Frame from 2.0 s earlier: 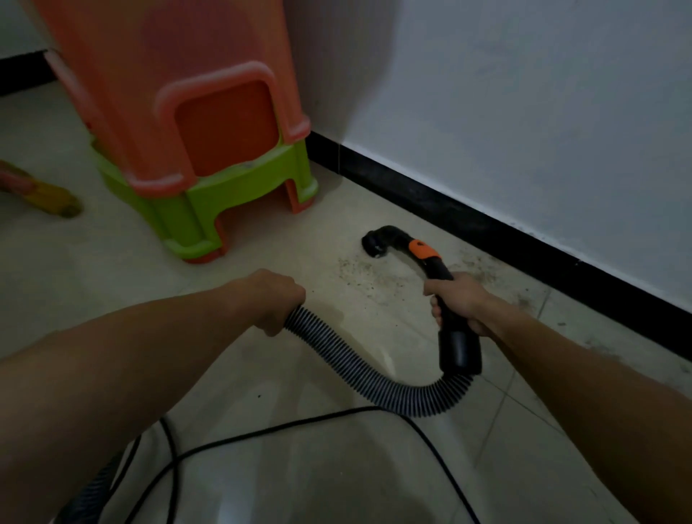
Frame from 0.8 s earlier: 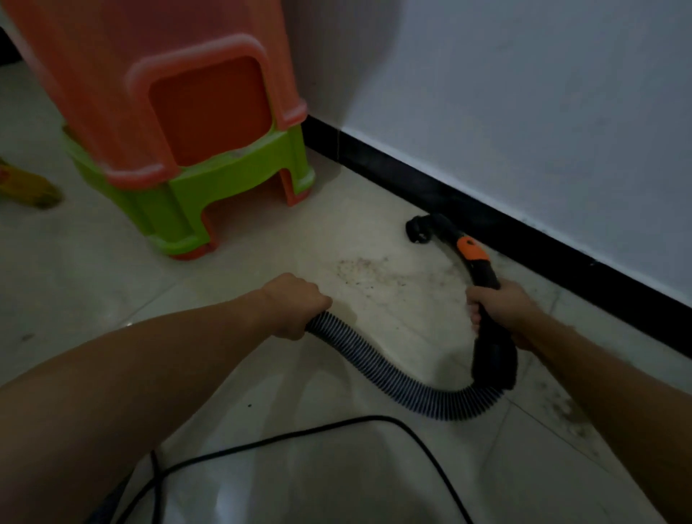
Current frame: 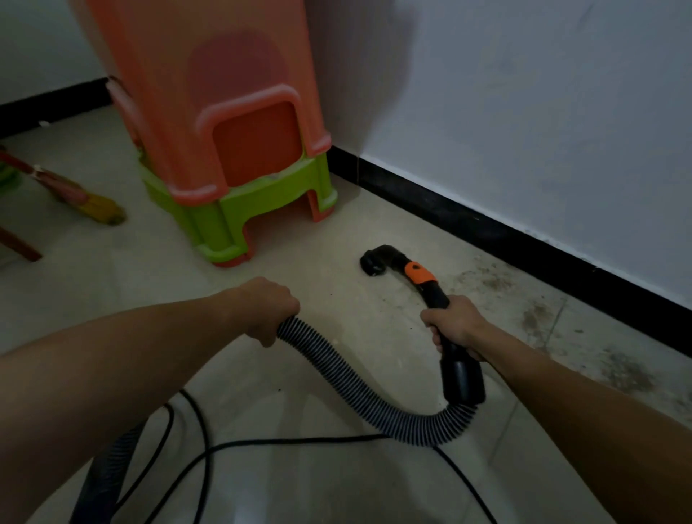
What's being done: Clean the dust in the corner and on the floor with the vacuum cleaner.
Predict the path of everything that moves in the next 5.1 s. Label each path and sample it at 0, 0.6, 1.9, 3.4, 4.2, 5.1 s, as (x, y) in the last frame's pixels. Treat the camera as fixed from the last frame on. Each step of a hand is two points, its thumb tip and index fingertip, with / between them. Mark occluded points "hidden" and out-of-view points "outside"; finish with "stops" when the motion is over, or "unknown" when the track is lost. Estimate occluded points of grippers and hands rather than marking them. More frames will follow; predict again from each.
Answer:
black vacuum hose with orange-trimmed handle and brush nozzle: (463, 380) (437, 359) (433, 334) outside (480, 431) (504, 506)
left hand: (272, 335)/(284, 321) (242, 359)/(255, 340) (258, 385)/(266, 365) (303, 421)/(319, 398) (284, 405)/(302, 377) (333, 372)/(345, 364)
right hand: (424, 323)/(426, 319) (389, 313)/(392, 308) (386, 290)/(393, 286) (501, 448)/(512, 440) (433, 352)/(443, 347) (492, 387)/(509, 373)

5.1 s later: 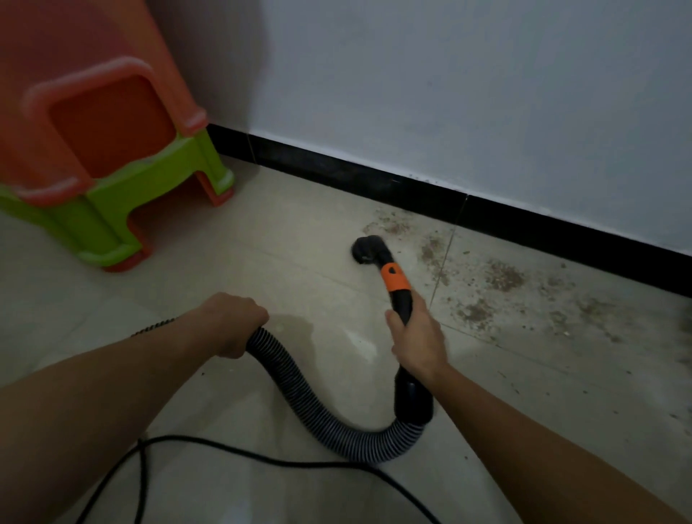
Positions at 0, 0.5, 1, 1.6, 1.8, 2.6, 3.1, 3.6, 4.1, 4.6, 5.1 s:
black vacuum hose with orange-trimmed handle and brush nozzle: (413, 401) (426, 360) (427, 318) (423, 336) (418, 327) (502, 367) (455, 350) (438, 341) (550, 400) (489, 382) (504, 377)
left hand: (245, 335)/(257, 325) (255, 320)/(262, 310) (257, 323)/(265, 309) (251, 325)/(261, 308) (250, 329)/(259, 313) (315, 316)/(325, 301) (277, 320)/(287, 307) (258, 319)/(269, 303) (358, 334)/(371, 320) (305, 324)/(317, 313) (309, 334)/(321, 321)
right hand: (391, 309)/(405, 294) (408, 281)/(422, 276) (416, 250)/(430, 245) (413, 266)/(425, 259) (402, 256)/(412, 254) (522, 295)/(537, 292) (470, 282)/(482, 281) (453, 276)/(470, 272) (556, 321)/(566, 321) (499, 306)/(504, 306) (495, 297)/(499, 293)

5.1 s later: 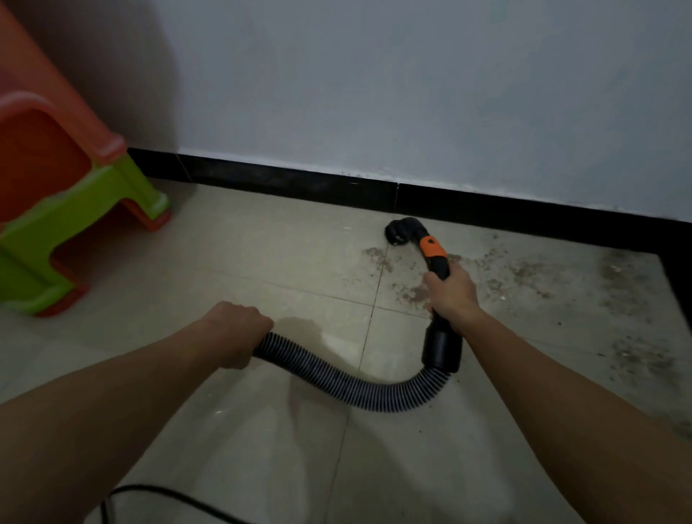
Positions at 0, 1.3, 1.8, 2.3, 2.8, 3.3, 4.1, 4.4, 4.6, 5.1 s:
black vacuum hose with orange-trimmed handle and brush nozzle: (442, 349) (556, 462) (528, 384) (536, 462) (496, 380) (503, 434) (480, 403) (461, 363) (452, 365) (466, 401)
left hand: (250, 342)/(263, 328) (292, 369)/(310, 353) (283, 363)/(299, 342) (289, 375)/(306, 358) (263, 356)/(278, 338) (277, 363)/(295, 345) (262, 359)/(280, 344) (244, 357)/(259, 342) (231, 368)/(247, 350) (239, 381)/(258, 359)
right hand: (427, 275)/(432, 271) (511, 353)/(515, 350) (492, 304)/(498, 298) (474, 357)/(476, 345) (470, 300)/(477, 296) (452, 340)/(454, 328) (433, 319)/(437, 309) (430, 290)/(436, 283) (415, 293)/(421, 287) (410, 322)/(415, 308)

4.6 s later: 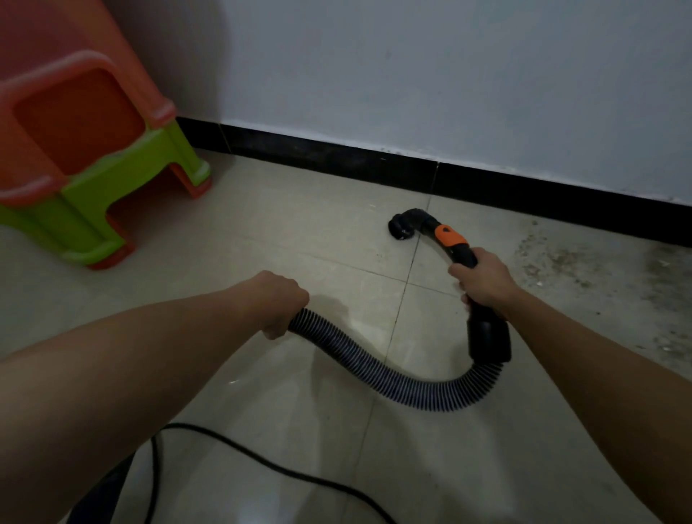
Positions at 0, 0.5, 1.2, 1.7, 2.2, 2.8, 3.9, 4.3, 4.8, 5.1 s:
black vacuum hose with orange-trimmed handle and brush nozzle: (489, 339) (502, 373) (522, 446) (681, 446) outside outside outside outside (550, 477) (563, 448)
left hand: (273, 325)/(287, 310) (281, 336)/(298, 319) (259, 373)/(277, 346) (332, 351)/(349, 326) (349, 346)/(367, 331) (342, 376)/(353, 363) (317, 389)/(328, 367) (340, 345)/(349, 332) (364, 315)/(374, 308) (364, 306)/(376, 301)
right hand: (453, 269)/(459, 264) (448, 295)/(452, 283) (425, 360)/(421, 338) (602, 329)/(609, 323) (624, 462)/(639, 462) (534, 523)/(547, 501) (525, 439)/(541, 430) (568, 448)/(582, 445) (548, 377)/(559, 373) (577, 364)/(590, 365)

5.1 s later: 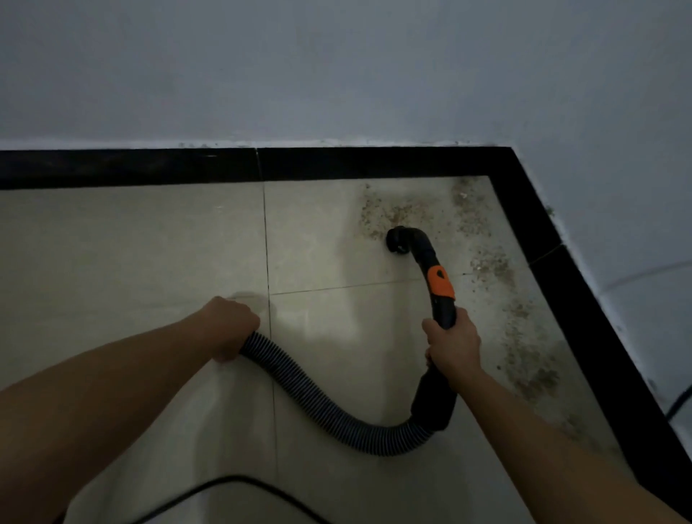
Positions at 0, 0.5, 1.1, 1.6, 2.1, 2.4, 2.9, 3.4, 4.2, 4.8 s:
black vacuum hose with orange-trimmed handle and brush nozzle: (434, 402) (419, 384) (450, 314) (413, 291) (429, 293) (472, 308) (487, 338) (464, 327) (443, 394) (490, 366)
left hand: (228, 348)/(240, 332) (229, 329)/(245, 303) (277, 264)/(282, 251) (235, 286)/(240, 269) (256, 287)/(261, 266) (296, 280)/(303, 262) (295, 295)/(307, 274) (282, 286)/(291, 261) (274, 301)/(288, 277) (334, 263)/(342, 244)
right hand: (427, 323)/(435, 320) (404, 306)/(414, 297) (447, 253)/(454, 254) (407, 235)/(413, 233) (414, 234)/(423, 232) (455, 250)/(462, 247) (460, 275)/(465, 272) (440, 264)/(446, 262) (417, 314)/(428, 309) (500, 298)/(510, 303)

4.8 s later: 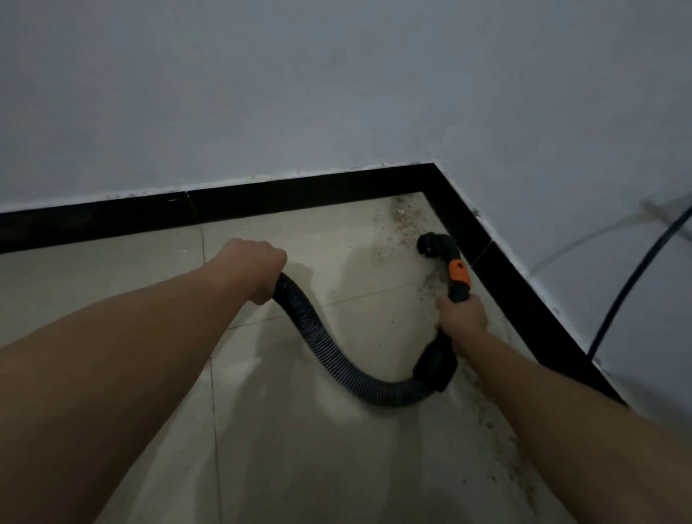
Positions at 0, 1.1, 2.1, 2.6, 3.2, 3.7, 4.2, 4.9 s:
black vacuum hose with orange-trimmed handle and brush nozzle: (436, 367) (425, 288) (453, 298) (452, 320) (460, 342) (473, 363) (416, 361) (440, 296)
left hand: (260, 287)/(267, 267) (239, 288)/(243, 272) (251, 290)/(258, 273) (248, 295)/(255, 280) (242, 301)/(251, 280) (244, 313)/(257, 289) (206, 317)/(219, 294) (261, 284)/(262, 270)
right hand: (440, 299)/(452, 303) (411, 240)/(420, 240) (432, 250)/(443, 249) (421, 268)/(431, 264) (432, 284)/(441, 281) (440, 300)/(452, 294) (390, 297)/(399, 291) (435, 247)/(453, 239)

